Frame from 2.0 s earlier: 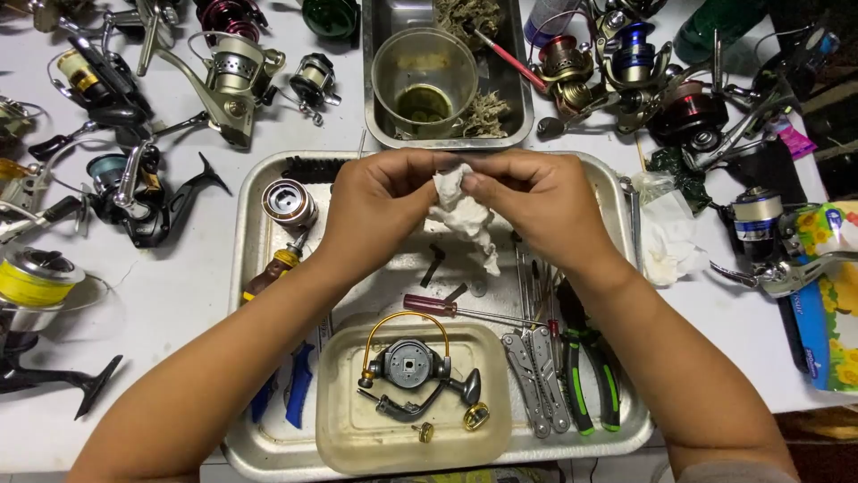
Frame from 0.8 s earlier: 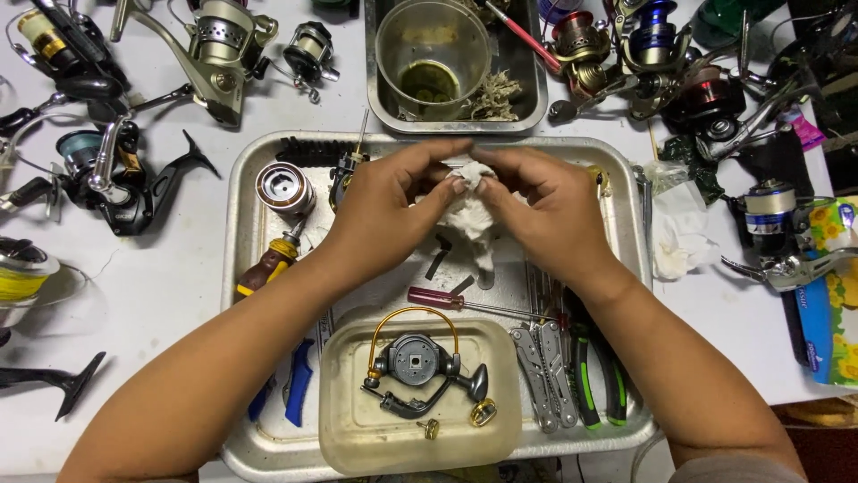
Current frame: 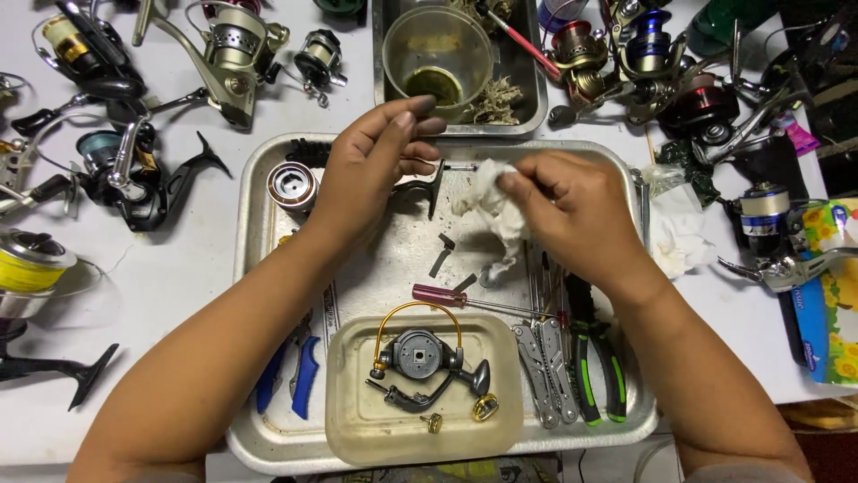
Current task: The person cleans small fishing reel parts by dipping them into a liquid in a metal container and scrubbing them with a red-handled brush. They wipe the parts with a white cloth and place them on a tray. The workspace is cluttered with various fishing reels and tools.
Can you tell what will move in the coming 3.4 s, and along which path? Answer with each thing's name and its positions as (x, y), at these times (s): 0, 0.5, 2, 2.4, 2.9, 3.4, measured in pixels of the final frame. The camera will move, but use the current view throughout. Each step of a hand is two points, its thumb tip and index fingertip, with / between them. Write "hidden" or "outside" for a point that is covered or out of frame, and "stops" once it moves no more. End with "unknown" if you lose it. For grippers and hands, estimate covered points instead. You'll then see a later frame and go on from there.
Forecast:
crumpled white cloth: (496, 209) (498, 220) (565, 277) (542, 316) stops
red-handled cleaning brush: (521, 42) (521, 42) (521, 42) (521, 42) (525, 29) (542, 13)
left hand: (405, 116)/(428, 97) (426, 142)/(443, 123) (492, 258)/(502, 248) (492, 277)/(488, 277) outside (447, 62)/(461, 35)
right hand: (509, 181)/(503, 189) (508, 199)/(501, 201) (580, 237)/(563, 221) (547, 298)/(531, 282) (510, 52)/(535, 44) (662, 124)/(677, 126)

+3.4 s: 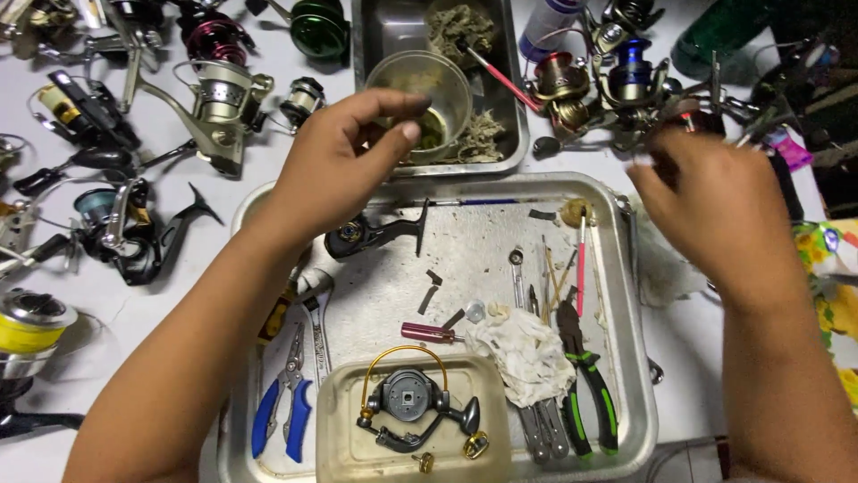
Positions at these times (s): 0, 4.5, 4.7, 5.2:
right hand: (637, 166)/(653, 166) (587, 276)/(569, 260) (555, 271)/(531, 247) (470, 277)/(472, 279)

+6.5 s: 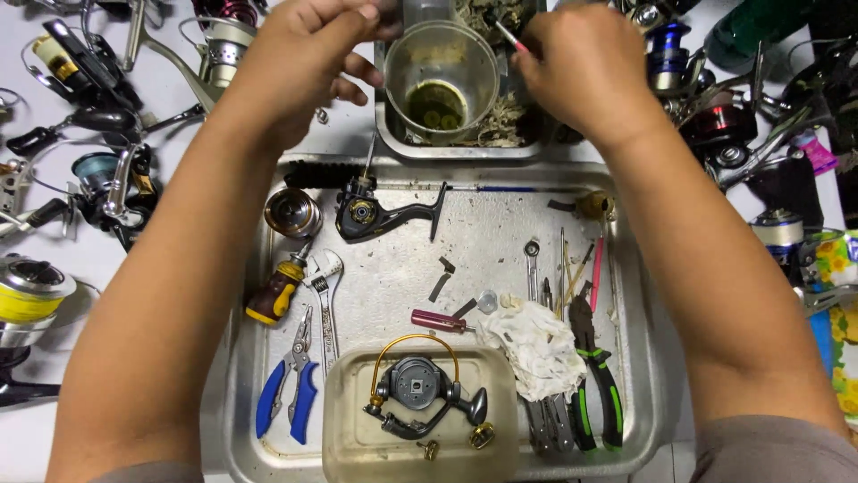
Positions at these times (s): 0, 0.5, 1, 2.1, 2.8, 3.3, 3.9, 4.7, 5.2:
crumpled white cloth: (534, 347) (534, 347) (534, 347) (534, 347) (534, 347) (534, 347) (534, 347) (534, 347) (540, 364)
red-handled cleaning brush: (519, 47) (528, 13) (461, 84) (513, 12) (513, 55) (517, 91) stops
left hand: (374, 15)/(391, 14) outside/(395, 16) outside/(396, 20) outside/(437, 23) (451, 43)/(454, 46) (460, 36)/(476, 33) (485, 46)/(473, 38) (498, 149)/(471, 144) (500, 165)/(516, 138)
right hand: (518, 58)/(539, 60) (537, 30)/(537, 18) (467, 75)/(477, 81) (529, 26)/(520, 9) (510, 67)/(508, 59) (457, 62)/(459, 25) (511, 53)/(509, 49) (525, 189)/(526, 185) (519, 329)/(502, 316)

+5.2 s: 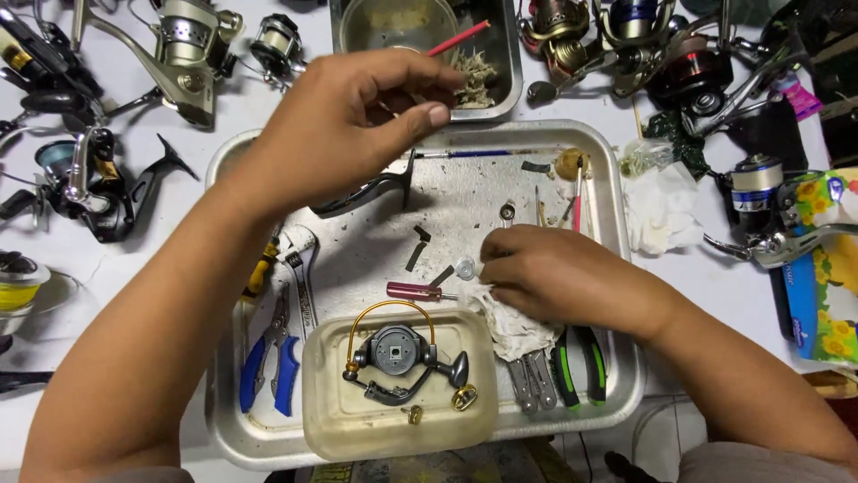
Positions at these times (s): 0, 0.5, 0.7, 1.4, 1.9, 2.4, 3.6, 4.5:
crumpled white cloth: (512, 322) (451, 151) (433, 128) (450, 94) (443, 130) (515, 137) (467, 167) (428, 153)
left hand: (447, 115)/(463, 87) (461, 116)/(477, 121) (441, 106)/(459, 107) (403, 74)/(468, 88) (367, 62)/(437, 33) (296, 40)/(396, 14) (321, 128)/outside (355, 91)/(484, 163)
right hand: (493, 290)/(477, 279) (486, 119)/(471, 88) (467, 124)/(457, 78) (484, 80)/(477, 74) (459, 139)/(459, 111) (530, 125)/(534, 102) (489, 153)/(487, 131) (437, 120)/(420, 103)

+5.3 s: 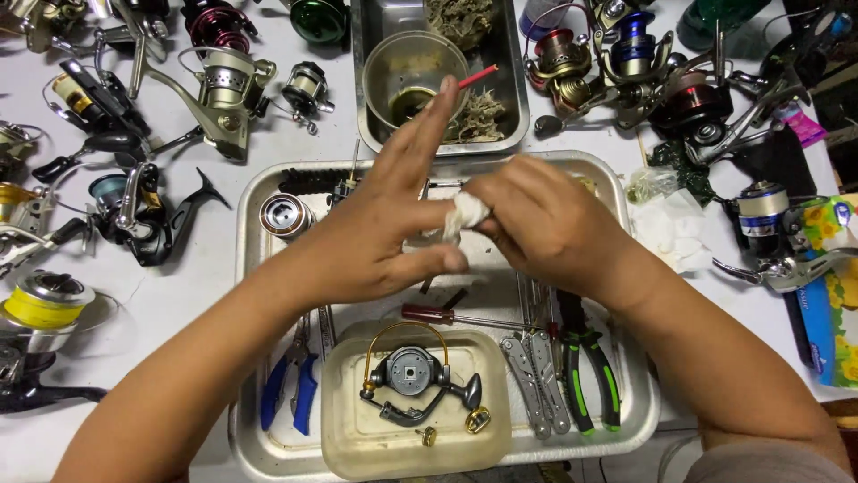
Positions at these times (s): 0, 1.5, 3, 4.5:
crumpled white cloth: (465, 215) (550, 284) (550, 340) (550, 340)
left hand: (466, 263)/(491, 240) (389, 224)/(391, 212) (423, 177)/(437, 171) (425, 192)/(444, 185)
right hand: (470, 217)/(473, 197) (569, 271)/(531, 243) (481, 302)/(490, 289) (500, 270)/(481, 275)

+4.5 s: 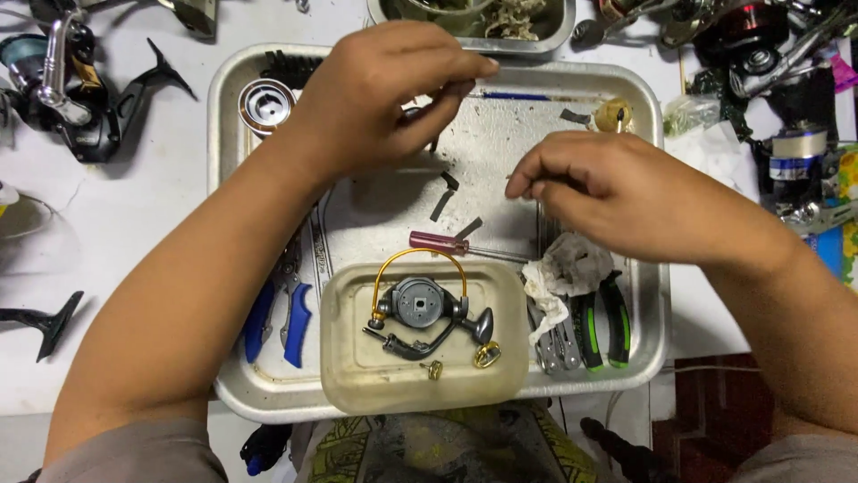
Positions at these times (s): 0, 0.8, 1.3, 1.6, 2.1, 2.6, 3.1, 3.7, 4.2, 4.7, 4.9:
left hand: (463, 81)/(492, 69) outside outside outside outside outside/(420, 1) outside outside outside outside outside
right hand: (538, 190)/(510, 197) (503, 268)/(475, 255) outside outside outside outside outside outside outside outside outside

